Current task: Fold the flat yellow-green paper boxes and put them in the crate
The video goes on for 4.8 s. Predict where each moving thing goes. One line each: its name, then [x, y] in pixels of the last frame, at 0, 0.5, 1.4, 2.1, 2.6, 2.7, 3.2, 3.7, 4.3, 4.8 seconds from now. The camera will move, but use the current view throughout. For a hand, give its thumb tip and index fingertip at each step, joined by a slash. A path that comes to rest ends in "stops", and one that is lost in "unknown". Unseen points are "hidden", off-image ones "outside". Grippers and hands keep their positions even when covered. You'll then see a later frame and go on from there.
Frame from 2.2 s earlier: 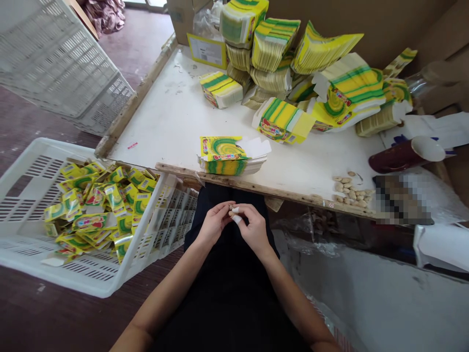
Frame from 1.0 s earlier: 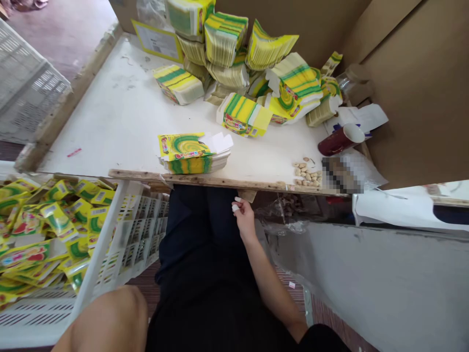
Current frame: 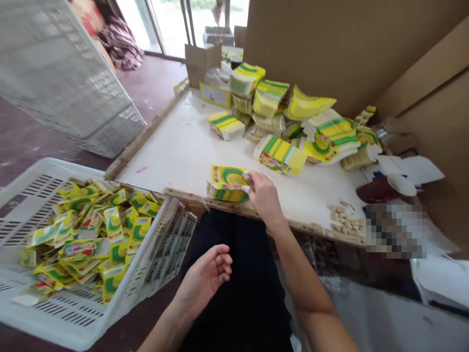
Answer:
yellow-green paper box: [234, 178] [196, 223] [232, 241] [247, 261] [253, 270] [250, 264] [241, 264] [241, 267] hidden hidden
left hand: [222, 247]/[227, 249] [182, 231]/[201, 209] [225, 243]/[227, 235] [250, 282]/[244, 246] [245, 281]/[252, 259] [245, 279]/[247, 253] [235, 277]/[238, 254] [237, 282]/[240, 255] [128, 252]/[88, 240] [195, 266]/[188, 236]
right hand: [246, 185]/[242, 175] [217, 230]/[217, 221] [243, 248]/[241, 247] [261, 263]/[265, 234] [258, 269]/[236, 250] [253, 273]/[239, 244] [249, 268]/[243, 254] [248, 276]/[243, 263] [246, 189]/[244, 178] [234, 199]/[243, 182]

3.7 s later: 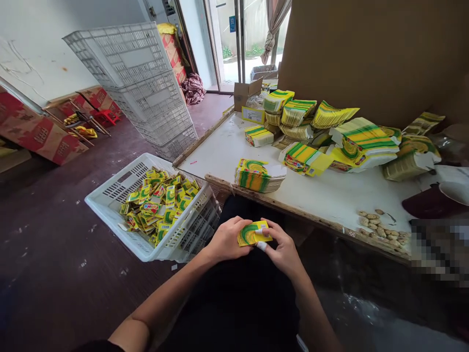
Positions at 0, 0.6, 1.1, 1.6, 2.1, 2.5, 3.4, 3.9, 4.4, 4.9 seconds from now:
yellow-green paper box: [259, 167] [257, 167] [253, 163] [217, 209] [241, 217] [249, 218] [249, 224] [247, 231] [249, 234] [187, 195]
left hand: [248, 246]/[253, 226] [180, 205]/[162, 191] [218, 222]/[217, 205] [206, 194]/[217, 201] [228, 206]/[233, 204] [252, 235]/[250, 214] [249, 237]/[248, 215] [244, 243]/[248, 225] [243, 246]/[248, 228] [198, 204]/[182, 188]
right hand: [257, 241]/[255, 231] [265, 176]/[264, 168] [254, 181]/[262, 167] [218, 225]/[222, 213] [255, 220]/[250, 223] [254, 221]/[262, 204] [252, 226]/[245, 219] [252, 235]/[246, 231] [252, 241]/[250, 225] [261, 197]/[261, 188]

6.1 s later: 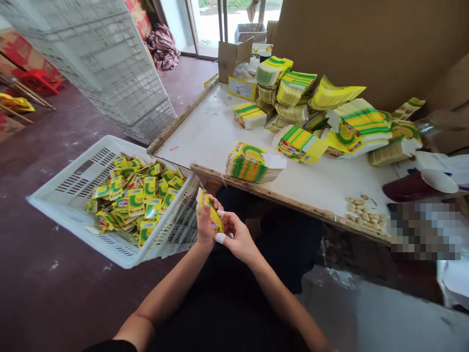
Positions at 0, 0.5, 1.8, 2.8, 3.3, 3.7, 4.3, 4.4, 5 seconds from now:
yellow-green paper box: [211, 213] [230, 206] [230, 212] [226, 219] [234, 227] [241, 220] [250, 212] [250, 210] [240, 203]
left hand: [206, 204]/[213, 203] [223, 201]/[224, 189] [226, 206]/[225, 205] [219, 218]/[221, 210] [233, 233]/[229, 209] [244, 234]/[241, 209] [246, 224]/[250, 205] [245, 222]/[248, 204] [237, 212]/[240, 197]
right hand: [210, 235]/[215, 217] [229, 220]/[233, 212] [232, 224]/[238, 222] [232, 230]/[235, 228] [242, 229]/[236, 235] [251, 223]/[259, 202] [253, 201]/[241, 196] [251, 202]/[242, 193] [246, 207]/[237, 200]

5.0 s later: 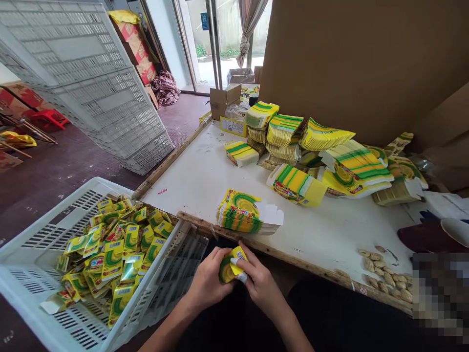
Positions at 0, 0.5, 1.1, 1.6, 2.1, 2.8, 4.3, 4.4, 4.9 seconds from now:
yellow-green paper box: [233, 265] [232, 267] [222, 258] hidden hidden hidden hidden hidden hidden
yellow-green paper box: [251, 206] [251, 206] [251, 206] [242, 201] [283, 193] [275, 225] [301, 237] [280, 232] [224, 239]
yellow-green paper box: hidden hidden hidden hidden [249, 201] [258, 194] [263, 201] [258, 200] [258, 200]
stack of flat yellow-green boxes: [248, 216] [248, 216] [248, 216] [248, 216] [245, 216] [255, 206] [259, 208] [255, 208] [255, 208]
left hand: [230, 277]/[234, 255] [228, 280]/[235, 255] [217, 267]/[221, 243] [200, 234]/[187, 214] [217, 196]/[215, 194] [236, 197]/[223, 190] [255, 239]/[257, 196] [257, 281]/[251, 209] [213, 227]/[228, 229]
right hand: [240, 272]/[229, 262] [243, 279]/[229, 268] [227, 267]/[226, 238] [255, 215]/[247, 206] [283, 211]/[295, 206] [279, 209]/[280, 206] [296, 237]/[306, 231] [276, 245]/[287, 235] [237, 266]/[238, 259]

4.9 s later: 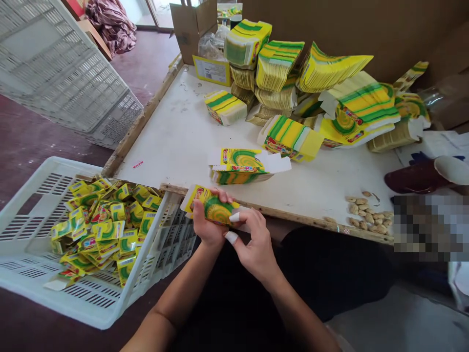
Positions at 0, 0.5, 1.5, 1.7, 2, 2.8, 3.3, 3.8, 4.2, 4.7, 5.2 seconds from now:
yellow-green paper box: [213, 207] [207, 206] [234, 227] [239, 216] [248, 228] [234, 217] [233, 210] hidden hidden hidden hidden
yellow-green paper box: [248, 160] [248, 160] [248, 160] [248, 160] [248, 160] [248, 160] [248, 160] [242, 158] [237, 165] [200, 209] [229, 218]
left hand: [196, 197]/[215, 196] [174, 209]/[214, 195] [201, 239]/[228, 201] [240, 240]/[240, 206] [241, 240]/[246, 210] [235, 226]/[233, 206] [236, 220]/[231, 200] [146, 215]/[120, 199] [222, 218]/[218, 191] [170, 221]/[200, 195] [211, 204]/[215, 195]
right hand: [230, 230]/[230, 223] [220, 230]/[218, 219] [254, 221]/[241, 228] [246, 227]/[239, 215] [248, 215]/[236, 198] [245, 224]/[234, 215] [237, 218]/[237, 190] [261, 168]/[255, 155] [260, 180]/[248, 162] [209, 234]/[212, 213] [240, 219]/[222, 216]

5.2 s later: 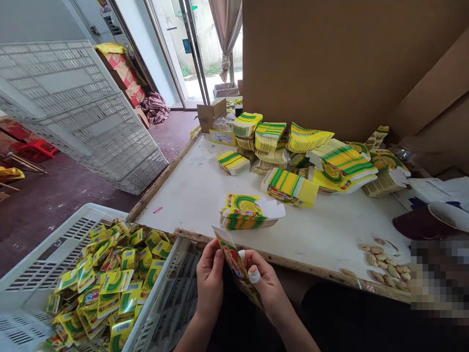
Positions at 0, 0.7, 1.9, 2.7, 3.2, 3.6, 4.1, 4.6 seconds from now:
yellow-green paper box: [237, 265] [241, 252] [258, 280] [248, 275] [241, 268] hidden hidden hidden
yellow-green paper box: [250, 206] [250, 206] [250, 206] [250, 206] [250, 206] [245, 205] [211, 256] [233, 262]
left hand: [221, 250]/[224, 240] [233, 257]/[238, 254] [251, 295]/[256, 262] [243, 287]/[247, 263] [237, 279]/[238, 255] [171, 258]/[145, 241] [189, 255]/[212, 241] [220, 258]/[230, 252]
right hand: [247, 265]/[231, 264] [244, 263]/[247, 264] [255, 271]/[237, 256] [257, 283]/[243, 261] [246, 280]/[242, 251] [257, 214]/[251, 203] [223, 284]/[221, 255] [255, 267]/[250, 272]

